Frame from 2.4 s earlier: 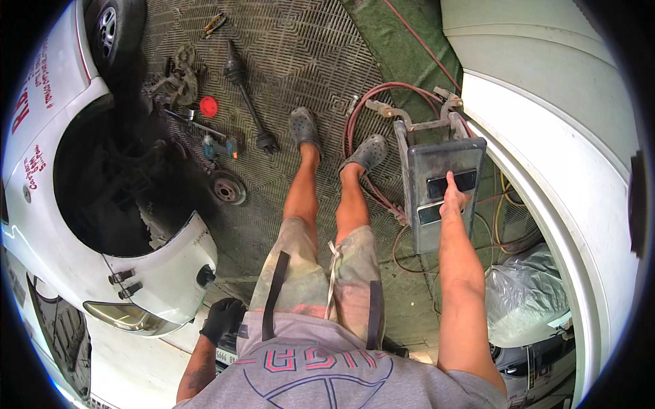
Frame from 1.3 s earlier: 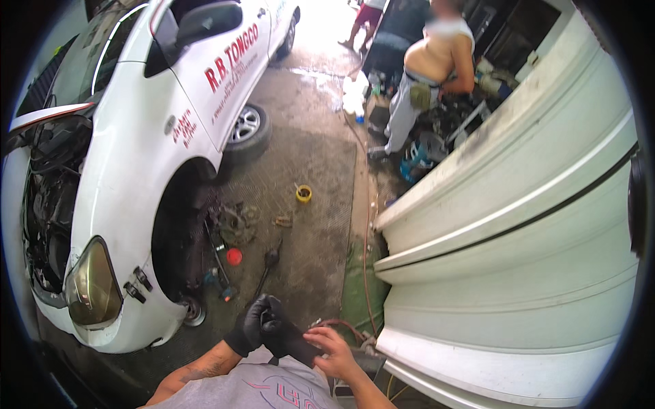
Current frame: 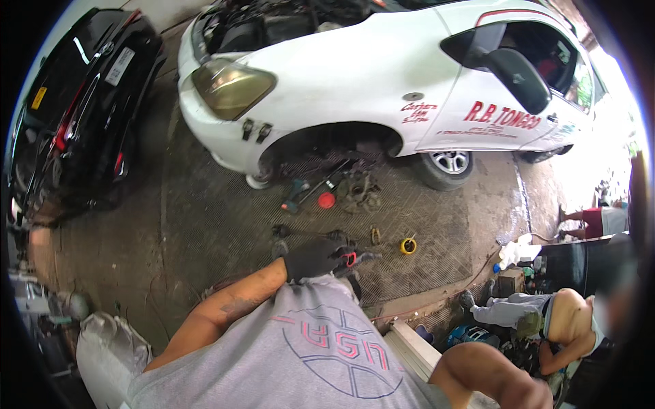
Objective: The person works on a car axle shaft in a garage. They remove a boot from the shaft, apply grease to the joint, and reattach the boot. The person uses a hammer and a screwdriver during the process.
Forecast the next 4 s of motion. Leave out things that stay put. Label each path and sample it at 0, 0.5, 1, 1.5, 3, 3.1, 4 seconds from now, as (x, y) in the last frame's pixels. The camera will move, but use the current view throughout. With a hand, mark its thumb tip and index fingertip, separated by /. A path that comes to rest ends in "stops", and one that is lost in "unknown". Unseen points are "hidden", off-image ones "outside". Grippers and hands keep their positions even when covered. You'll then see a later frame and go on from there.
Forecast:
left hand: (343, 264)/(350, 249) (321, 263)/(322, 252) (318, 252)/(322, 238) (321, 249)/(326, 243) (329, 279)/(325, 273) (329, 276)/(325, 271) (326, 251)/(319, 253)

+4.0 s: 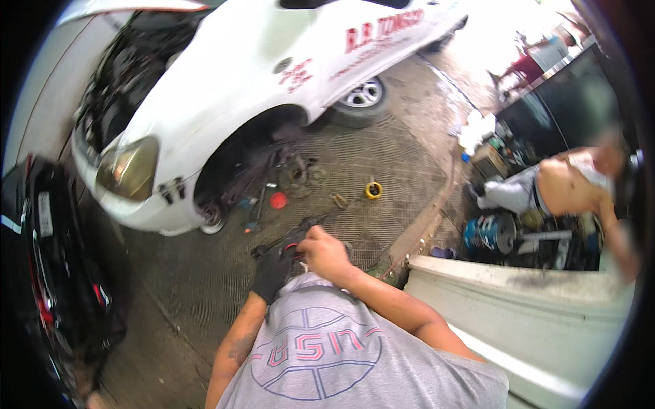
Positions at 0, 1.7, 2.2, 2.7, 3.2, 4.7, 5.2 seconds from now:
left hand: (294, 251)/(291, 256) (340, 261)/(337, 261) (309, 284)/(310, 286) (193, 305)/(197, 301) (132, 302)/(138, 299) (74, 138)/(76, 137) (82, 109)/(83, 111)
right hand: (310, 247)/(304, 244) (351, 209)/(350, 212) (289, 257)/(283, 262) (182, 264)/(174, 275) (111, 266)/(116, 286) (78, 108)/(82, 109) (88, 122)/(97, 121)

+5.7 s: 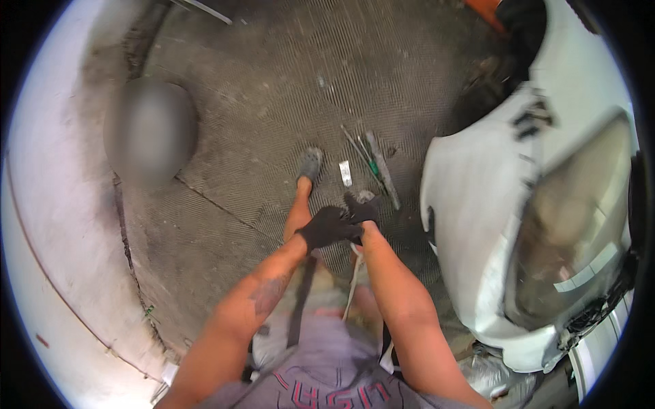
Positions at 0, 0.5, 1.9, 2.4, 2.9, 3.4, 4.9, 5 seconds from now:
green-handled screwdriver: (372, 164) (360, 150) (390, 361) (439, 398) (475, 395) (510, 386) (585, 334) (583, 335)
left hand: (360, 221)/(351, 221) (300, 154)/(298, 158) (367, 343)/(381, 324) (435, 398)/(438, 388) (472, 398)/(474, 392) (505, 386)/(508, 381) (579, 337)/(583, 333) (578, 336)/(582, 333)
right hand: (339, 203)/(363, 192) (365, 161)/(370, 156) (393, 347)/(413, 333) (426, 379)/(429, 371) (460, 381)/(461, 376) (501, 376)/(506, 371) (590, 319)/(590, 315) (589, 317)/(588, 314)

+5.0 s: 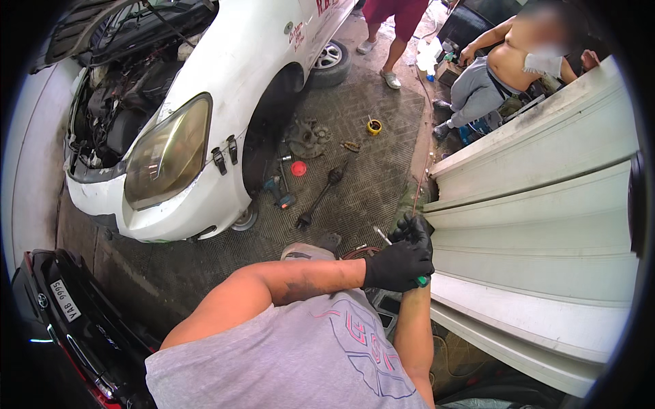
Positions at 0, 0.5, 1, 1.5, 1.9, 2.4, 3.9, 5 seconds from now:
green-handled screwdriver: (406, 263) (331, 291) (257, 289) (133, 235) (129, 238) (133, 262) (267, 184) (302, 176)
left hand: (419, 287)/(427, 271) (349, 300)/(345, 297) (271, 293)/(264, 283) (140, 239)/(144, 237) (135, 253)/(136, 246) (136, 265)/(135, 254) (244, 161)/(255, 170) (310, 169)/(305, 171)
right hand: (421, 222)/(409, 217) (340, 243)/(329, 243) (260, 241)/(260, 233) (165, 251)/(168, 239) (159, 260)/(163, 247) (149, 229)/(157, 223) (347, 344)/(338, 339) (453, 173)/(447, 182)

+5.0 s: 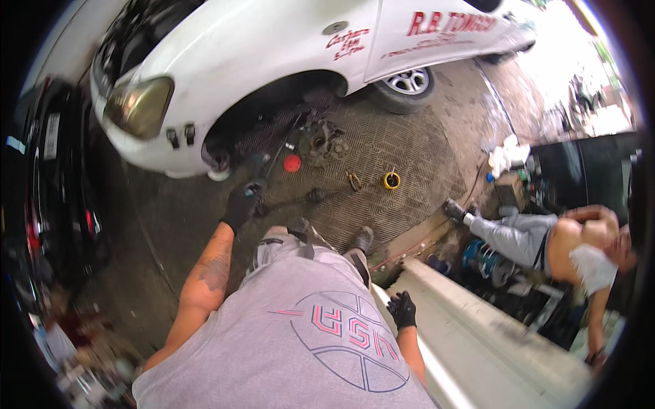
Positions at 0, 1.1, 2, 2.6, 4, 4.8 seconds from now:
green-handled screwdriver: (251, 191) (312, 231) (319, 210) (280, 199) (288, 224) (314, 183)
short sledgehammer: hidden hidden hidden hidden (362, 134) (370, 152)
left hand: (261, 191)/(260, 188) (319, 225)/(318, 223) (314, 210)/(315, 209) (307, 201)/(312, 205) (333, 219)/(332, 215) (323, 181)/(323, 180)
right hand: (406, 293)/(396, 293) (328, 216)/(330, 207) (358, 227)/(364, 217) (355, 151)/(359, 142) (371, 147)/(380, 151) (370, 162)/(375, 160)

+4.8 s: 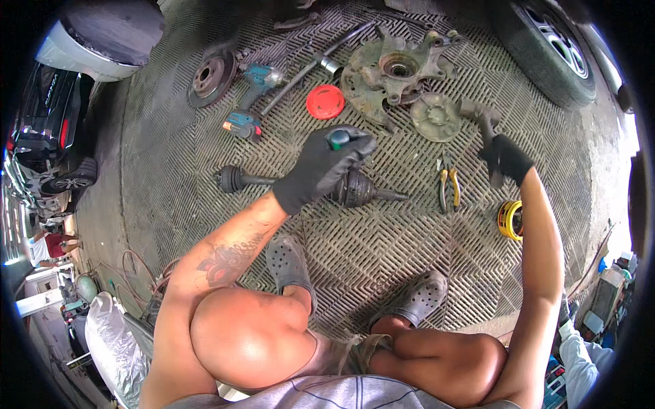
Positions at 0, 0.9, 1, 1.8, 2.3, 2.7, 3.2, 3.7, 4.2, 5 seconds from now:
green-handled screwdriver: (339, 140) (361, 131) (366, 131) hidden hidden (336, 130) (360, 142) (360, 152) stops
short sledgehammer: (486, 133) (479, 167) (480, 173) (422, 164) (421, 165) (457, 150) (442, 151) (439, 154) (414, 164) (455, 149)
left hand: (367, 141)/(370, 142) (383, 141)/(378, 149) (389, 138)/(386, 147) (394, 173)/(401, 154) (400, 161)/(407, 148) (360, 131)/(358, 142) (379, 151)/(382, 140) (382, 161)/(384, 139) (388, 178)/(393, 145) (384, 163)/(380, 158)
right hand: (481, 153)/(490, 154) (469, 162)/(470, 164) (470, 169)/(468, 167) (407, 173)/(412, 163) (405, 182)/(413, 160) (442, 142)/(443, 139) (427, 156)/(436, 147) (423, 164)/(430, 155) (401, 177)/(409, 162) (436, 147)/(444, 145)

